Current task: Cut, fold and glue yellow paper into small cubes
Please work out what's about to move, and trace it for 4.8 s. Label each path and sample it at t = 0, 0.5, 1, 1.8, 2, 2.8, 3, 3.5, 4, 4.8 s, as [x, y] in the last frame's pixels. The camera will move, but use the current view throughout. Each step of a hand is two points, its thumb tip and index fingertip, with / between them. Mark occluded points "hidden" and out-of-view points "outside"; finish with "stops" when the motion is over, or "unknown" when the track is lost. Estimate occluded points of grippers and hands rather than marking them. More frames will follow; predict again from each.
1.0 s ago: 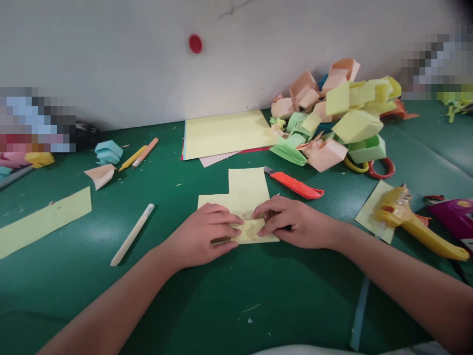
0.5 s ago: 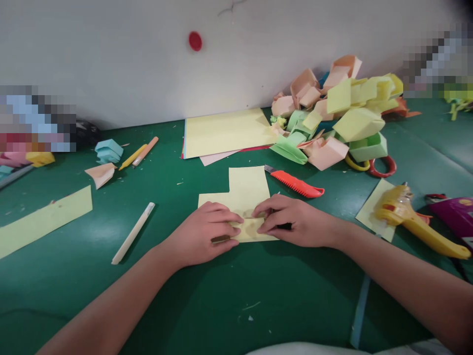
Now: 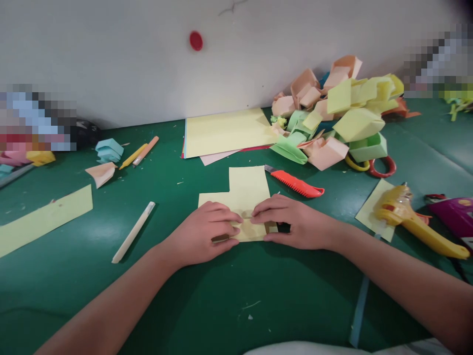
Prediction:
left hand: [238, 241]/[237, 238] [237, 240]/[236, 238] [238, 231]/[237, 228] [237, 232]/[240, 227] [238, 232]/[240, 227] [217, 249]/[237, 231] [214, 250]/[237, 230] [214, 251]/[238, 229] [217, 247]/[236, 230] [229, 235]/[235, 216]
right hand: [267, 236]/[253, 225] [266, 235]/[259, 236] [263, 227]/[253, 224] [262, 227]/[255, 228] [262, 228]/[253, 228] [260, 229]/[252, 228] [257, 233]/[251, 229] [255, 241]/[239, 217] [268, 229]/[252, 211] [258, 232]/[247, 216]

